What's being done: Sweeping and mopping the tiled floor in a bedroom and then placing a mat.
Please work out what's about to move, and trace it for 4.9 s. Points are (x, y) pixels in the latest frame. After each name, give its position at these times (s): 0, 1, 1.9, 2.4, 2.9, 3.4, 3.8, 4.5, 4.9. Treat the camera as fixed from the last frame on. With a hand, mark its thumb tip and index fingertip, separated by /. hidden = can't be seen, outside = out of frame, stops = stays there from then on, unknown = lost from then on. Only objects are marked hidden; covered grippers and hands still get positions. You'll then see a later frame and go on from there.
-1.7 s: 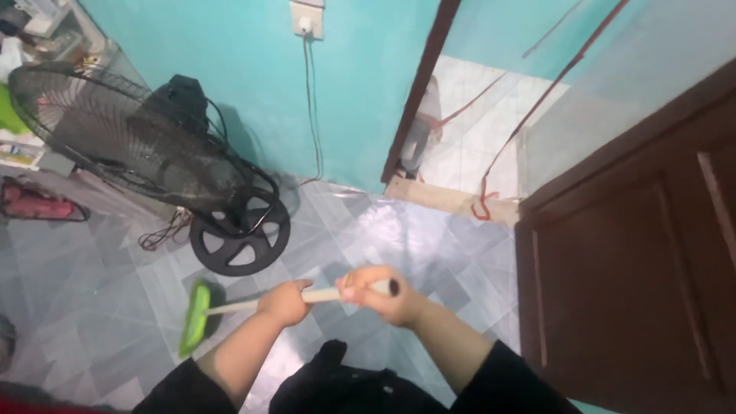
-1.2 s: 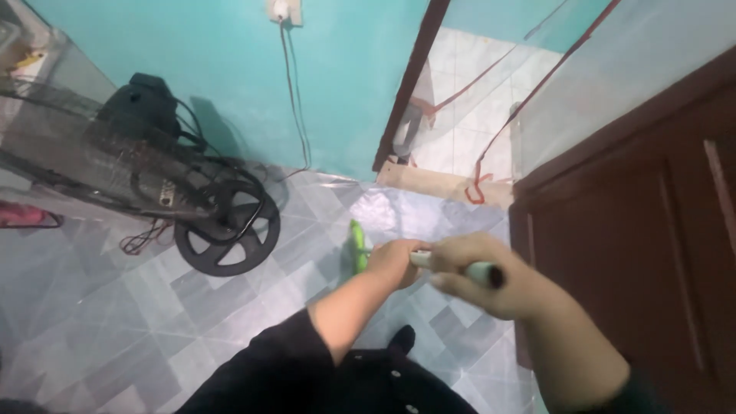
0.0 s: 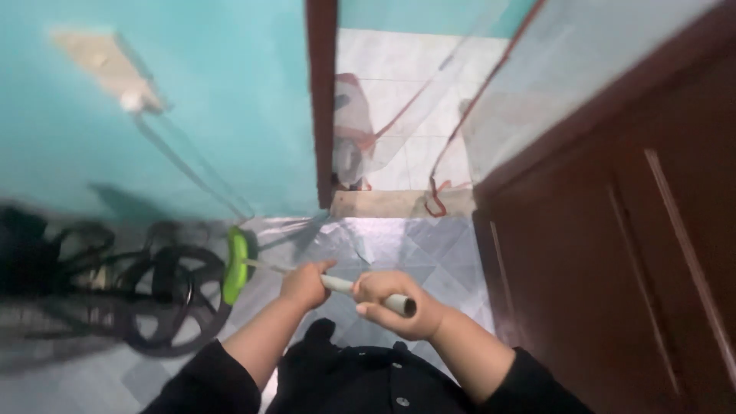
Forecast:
green broom with white handle: (293, 273) (486, 383) outside (620, 361) (589, 272) (546, 213) (530, 191) (494, 157) (555, 80)
left hand: (329, 282)/(338, 259) outside outside (610, 401)/(638, 399) (591, 314)/(611, 308) (587, 233)/(591, 224) (531, 198)/(529, 192) (503, 176)/(508, 175) (563, 122)/(567, 115)
right hand: (362, 305)/(381, 312) (541, 413)/outside outside outside (706, 304)/(707, 322) outside (631, 156)/(649, 164) (617, 111)/(627, 124) (635, 70)/(652, 72)

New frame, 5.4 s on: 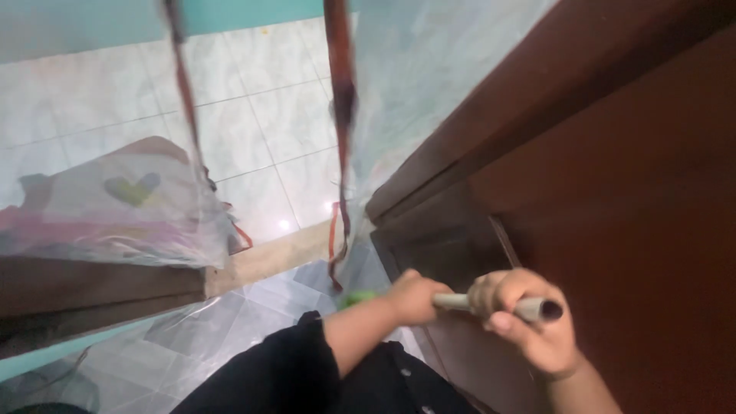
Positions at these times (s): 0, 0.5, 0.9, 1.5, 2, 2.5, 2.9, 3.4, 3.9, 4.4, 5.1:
green broom with white handle: (414, 300) (396, 261) (349, 250) (259, 176) (227, 84) (339, 33) (356, 80) (312, 46) (348, 64) (333, 29) outside
sheer mesh door curtain with red-brown trim: (397, 75) (397, 75) (397, 75) outside (500, 108) (532, 38) (537, 132) stops
left hand: (441, 313)/(454, 304) (431, 282)/(449, 278) (374, 246)/(385, 238) (284, 173)/(289, 166) (246, 65)/(247, 61) (356, 81)/(362, 83) (386, 118)/(388, 116) (338, 91)/(347, 89) (378, 106)/(386, 105) (372, 81)/(379, 79) outside
right hand: (493, 316)/(512, 309) (551, 325)/(566, 345) (401, 275)/(425, 283) (289, 70)/(295, 24) outside outside outside/(415, 11) outside/(357, 14) outside/(384, 7) outside outside

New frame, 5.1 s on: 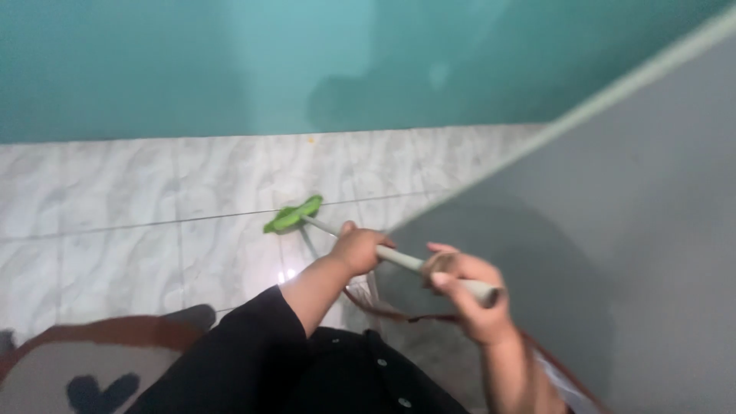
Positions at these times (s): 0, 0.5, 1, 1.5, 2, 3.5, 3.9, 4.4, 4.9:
green broom with white handle: (359, 244) (276, 252) (289, 117) (231, 62) (304, 44) outside outside outside hidden
left hand: (382, 254)/(392, 251) (310, 247)/(304, 252) (330, 128)/(329, 117) (276, 98)/(280, 83) (356, 96)/(366, 88) outside outside outside (492, 86)/(519, 88)
right hand: (438, 277)/(447, 292) (303, 172)/(311, 179) (348, 68)/(375, 68) outside outside outside outside outside (537, 156)/(602, 151)

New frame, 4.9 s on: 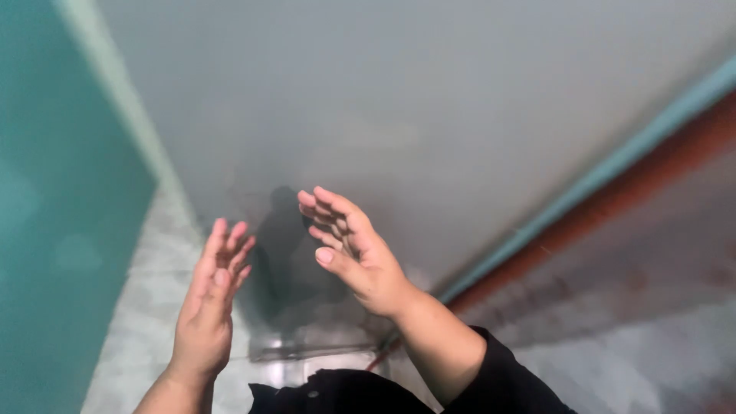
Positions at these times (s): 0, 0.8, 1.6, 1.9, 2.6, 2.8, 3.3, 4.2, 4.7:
sheer mesh door curtain with red-brown trim: (621, 265) outside outside hidden hidden hidden hidden hidden hidden
left hand: (213, 268)/(209, 225) (677, 313)/(692, 308) outside outside outside outside outside unknown
right hand: (322, 253)/(320, 191) outside outside outside outside outside outside unknown

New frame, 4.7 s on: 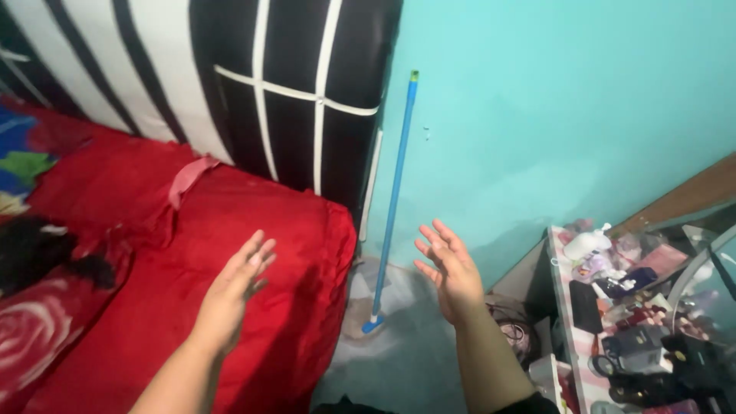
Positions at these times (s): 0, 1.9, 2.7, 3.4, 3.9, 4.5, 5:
string mop with blue handle: (392, 213) (251, 367) outside hidden hidden hidden hidden
left hand: (252, 259)/(257, 236) (311, 320)/(286, 321) unknown
right hand: (439, 243)/(437, 222) (260, 328)/(271, 317) unknown

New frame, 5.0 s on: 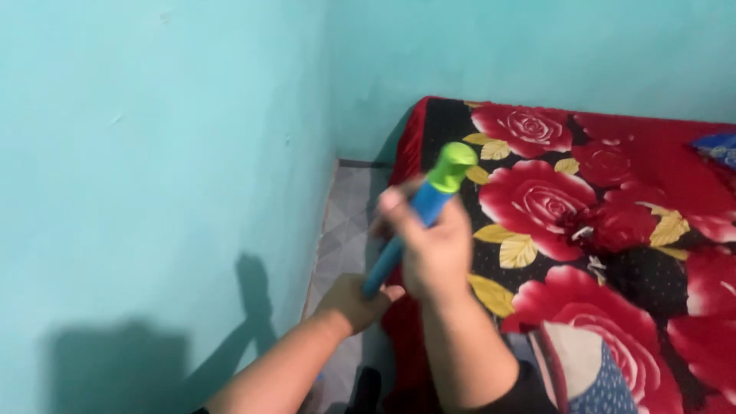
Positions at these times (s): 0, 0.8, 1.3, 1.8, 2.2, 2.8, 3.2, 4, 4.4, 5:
string mop with blue handle: (363, 297) (405, 61) (403, 98) (386, 87) (408, 86) (386, 101) (426, 131) (409, 113) (422, 131) (449, 185)
left hand: (396, 291)/(380, 300) (425, 94)/(414, 97) (417, 125)/(415, 128) (401, 110)/(395, 115) (428, 111)/(419, 119) (406, 123)/(398, 130) (446, 154)/(436, 161) (422, 134)/(413, 140) (441, 156)/(432, 159) (475, 209)/(466, 213)
right hand: (390, 197)/(400, 195) (445, 6)/(449, 17) (422, 80)/(424, 83) (417, 70)/(415, 76) (419, 58)/(424, 63) (420, 75)/(422, 81) (453, 105)/(454, 110) (425, 104)/(426, 108) (459, 115)/(458, 120) (522, 167)/(523, 180)

